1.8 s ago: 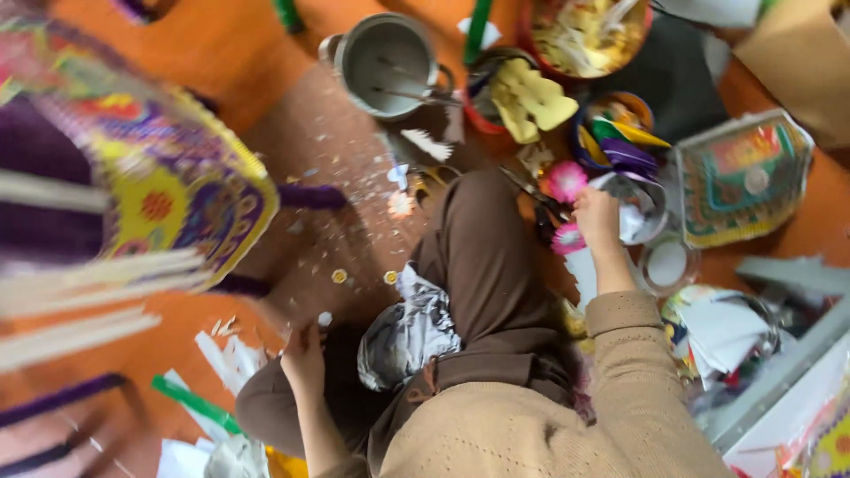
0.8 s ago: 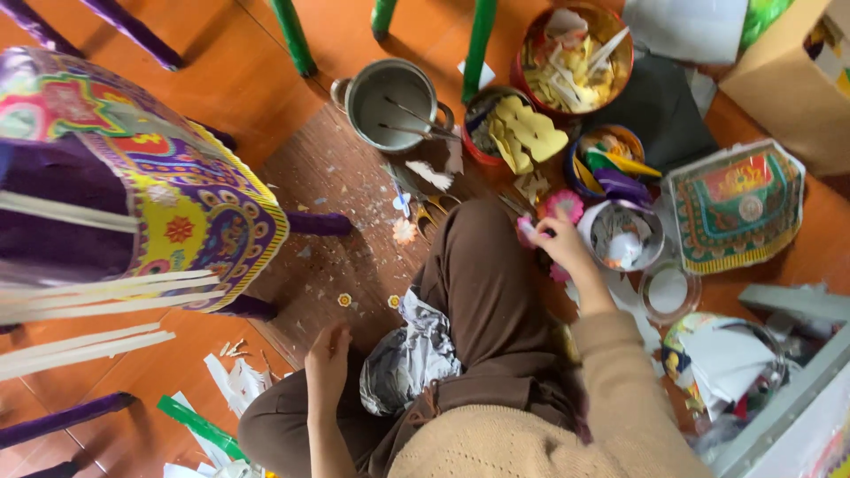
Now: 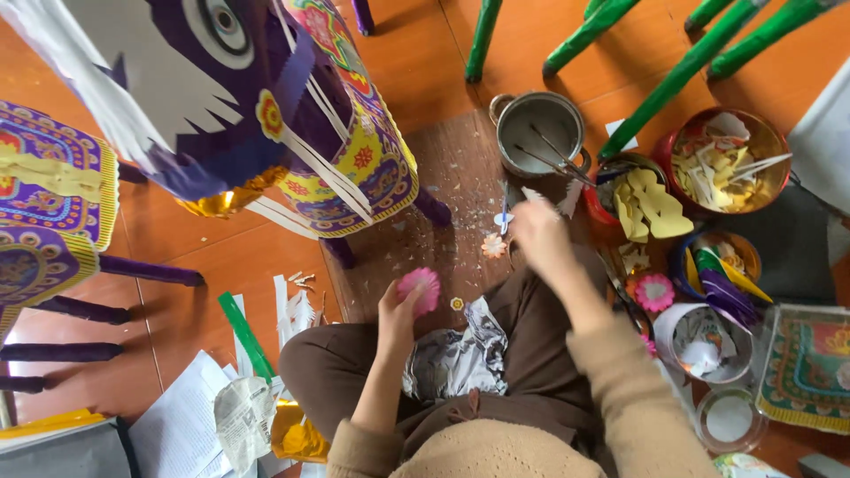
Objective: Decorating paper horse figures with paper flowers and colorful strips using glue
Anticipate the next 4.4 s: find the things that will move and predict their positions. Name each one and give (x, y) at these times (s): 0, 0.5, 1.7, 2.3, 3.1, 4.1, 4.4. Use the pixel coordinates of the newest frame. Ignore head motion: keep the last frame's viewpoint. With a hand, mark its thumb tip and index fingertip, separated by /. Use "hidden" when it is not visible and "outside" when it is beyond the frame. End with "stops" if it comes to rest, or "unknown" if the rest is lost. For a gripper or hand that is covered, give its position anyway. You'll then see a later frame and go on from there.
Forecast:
pink paper flower: (418, 289) (402, 297) (394, 283) (397, 283) (388, 309) (410, 304) (410, 304)
long thin glue stick: (554, 165) (540, 157) (435, 297) (432, 294) (553, 150) stops
left hand: (427, 283)/(422, 277) (399, 294)/(399, 283) (379, 286)/(386, 273) (382, 288)/(387, 280) (373, 311)/(378, 302) (402, 303)/(409, 294) (402, 301)/(411, 293)
right hand: (508, 219)/(509, 216) (553, 182)/(552, 177) (471, 319)/(460, 309) (473, 318)/(463, 308) (514, 203)/(516, 200) (426, 306)/(424, 305) (411, 312)/(405, 310)

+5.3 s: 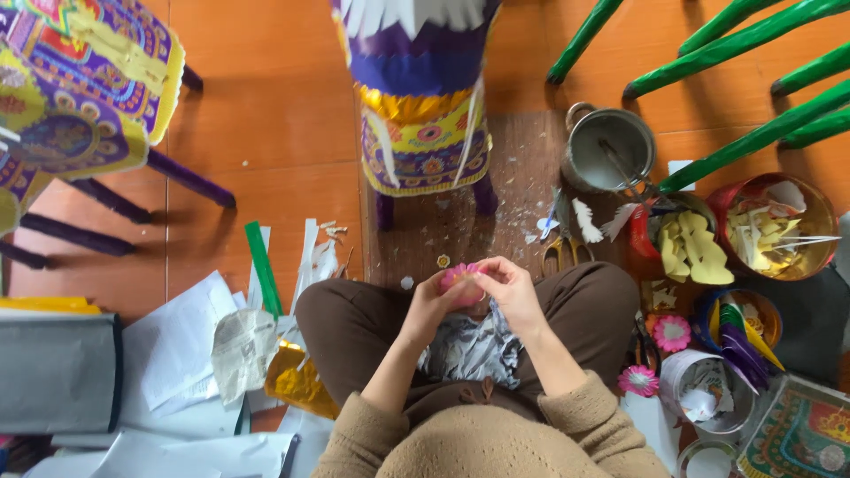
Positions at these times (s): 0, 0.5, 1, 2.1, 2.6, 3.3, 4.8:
pink paper flower: (461, 279) (458, 256) (450, 253) (444, 244) (446, 250) (449, 249) (485, 263)
long thin glue stick: (624, 170) (624, 170) (601, 166) (566, 204) (484, 278) (515, 263) (629, 216)
left hand: (468, 284)/(465, 272) (451, 260)/(456, 254) (437, 261)/(438, 255) (427, 248)/(435, 241) (433, 258)/(440, 252) (435, 256)/(444, 251) (457, 250)/(476, 245)
right hand: (470, 276)/(475, 272) (548, 207)/(542, 204) (608, 207)/(610, 187) (579, 240)/(571, 242) (530, 309)/(523, 302) (556, 302)/(552, 292) (496, 270)/(471, 272)

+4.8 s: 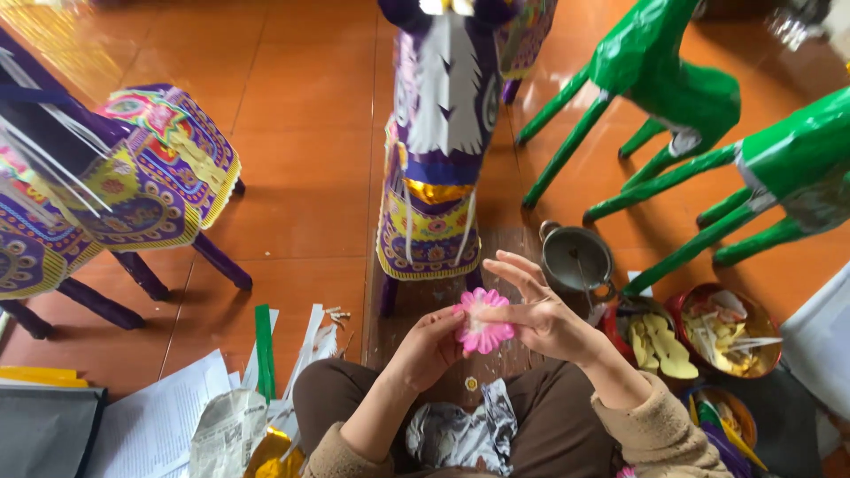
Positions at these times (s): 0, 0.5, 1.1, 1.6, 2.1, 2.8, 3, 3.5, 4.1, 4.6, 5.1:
pink paper flower: (483, 320) (443, 267) (444, 88) (444, 24) (447, 31) (448, 35) (449, 35) (449, 35) (444, 31) (446, 36) (446, 40)
left hand: (461, 314)/(475, 311) (454, 279)/(446, 255) (429, 124)/(405, 125) (443, 28)/outside (444, 26)/outside (446, 31)/outside (437, 27)/(405, 1) (436, 29)/outside (436, 34)/outside (425, 39)/(401, 7) (415, 42)/(388, 5)
right hand: (493, 321)/(475, 317) (448, 276)/(442, 274) (444, 69)/(457, 77) (450, 13)/(475, 16) (463, 16)/outside (458, 31)/outside (460, 30)/outside (521, 48)/outside (464, 53)/(454, 27) (478, 74)/(451, 49) (488, 28)/outside

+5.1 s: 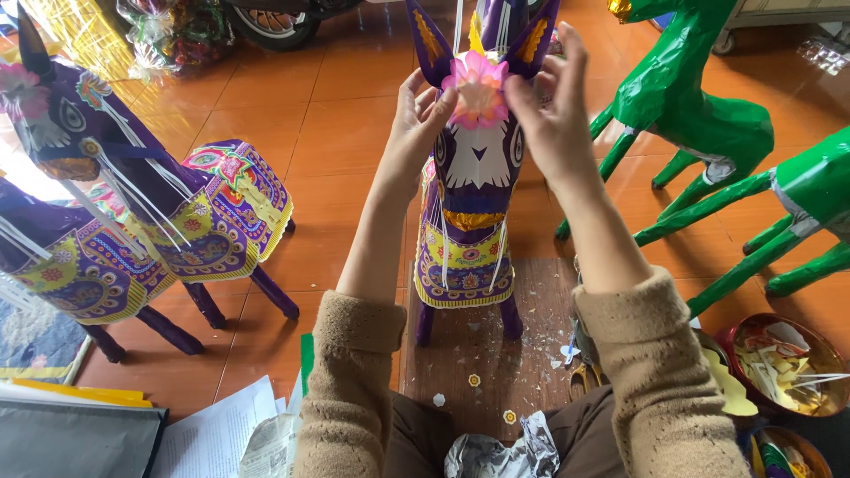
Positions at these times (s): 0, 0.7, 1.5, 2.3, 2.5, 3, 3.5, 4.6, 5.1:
left hand: (451, 94)/(427, 66) (471, 85)/(439, 63) (446, 100)/(432, 67) (464, 94)/(432, 68) (466, 92)/(437, 65) (452, 108)/(428, 80) (455, 111)/(429, 82) (421, 114)/(465, 70) (438, 165)/(447, 157)
right hand: (510, 80)/(558, 29) (490, 78)/(556, 21) (526, 129)/(505, 91) (537, 124)/(513, 91) (495, 108)/(477, 103) (506, 112)/(482, 97) (512, 116)/(483, 119) (536, 79)/(531, 79) (494, 85)/(499, 85)

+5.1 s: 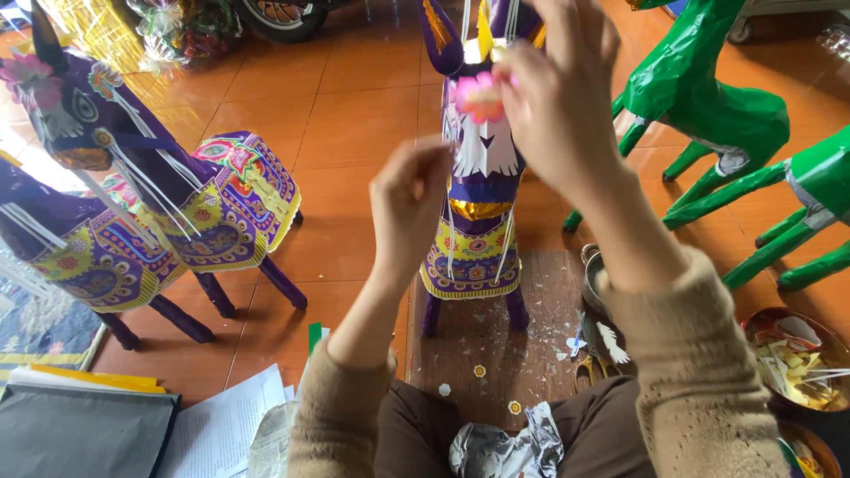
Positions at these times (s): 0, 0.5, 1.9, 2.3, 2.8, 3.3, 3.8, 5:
pink paper flower: (481, 96) (493, 138) (493, 149) (486, 158) (493, 156) (498, 156) (502, 149) (495, 146)
long thin glue stick: hidden hidden (606, 307) (634, 256) (571, 172) (569, 192) (563, 173) (639, 262)
left hand: (446, 158)/(455, 150) (482, 254)/(492, 228) (468, 162)/(472, 164) (458, 169)/(465, 173) (463, 169)/(471, 172) (447, 176)/(482, 132) (440, 174)/(477, 139) (460, 165)/(446, 114)
right hand: (503, 76)/(508, 76) (571, 226)/(573, 217) (617, 336)/(620, 341) (650, 295)/(626, 297) (653, 209)/(635, 192) (651, 226)/(634, 209) (642, 214)/(623, 196) (667, 293)/(665, 307)

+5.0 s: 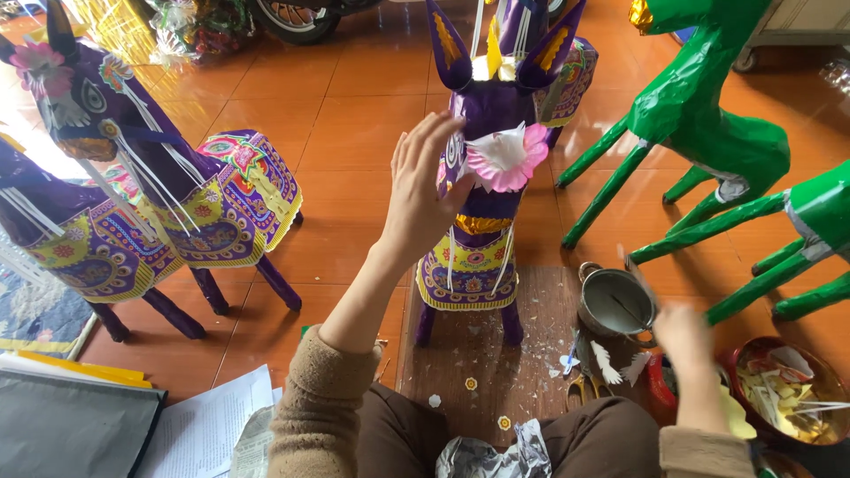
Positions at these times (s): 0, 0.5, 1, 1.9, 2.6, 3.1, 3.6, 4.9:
pink paper flower: (506, 158) (494, 93) (495, 93) (497, 95) (495, 94) (496, 97) (496, 97) hidden
long thin glue stick: (640, 281) (624, 315) hidden hidden hidden hidden hidden hidden
purple decorated paper horse: (478, 223) (478, 223) (478, 223) (478, 223) (478, 223) (478, 223) (478, 223) (340, 128)
left hand: (470, 175)/(460, 123) (488, 113)/(424, 52) (486, 91)/(442, 45) (491, 90)/(470, 83) (479, 97)/(447, 68) (444, 154)/(449, 112) (411, 303)/(409, 288) unknown
right hand: (667, 314)/(664, 328) (616, 248)/(623, 227) (522, 84)/(586, 52) (514, 94)/(572, 60) (522, 133)/(500, 111) (543, 144)/(524, 114) (548, 288)/(539, 277) (367, 209)/(372, 200)

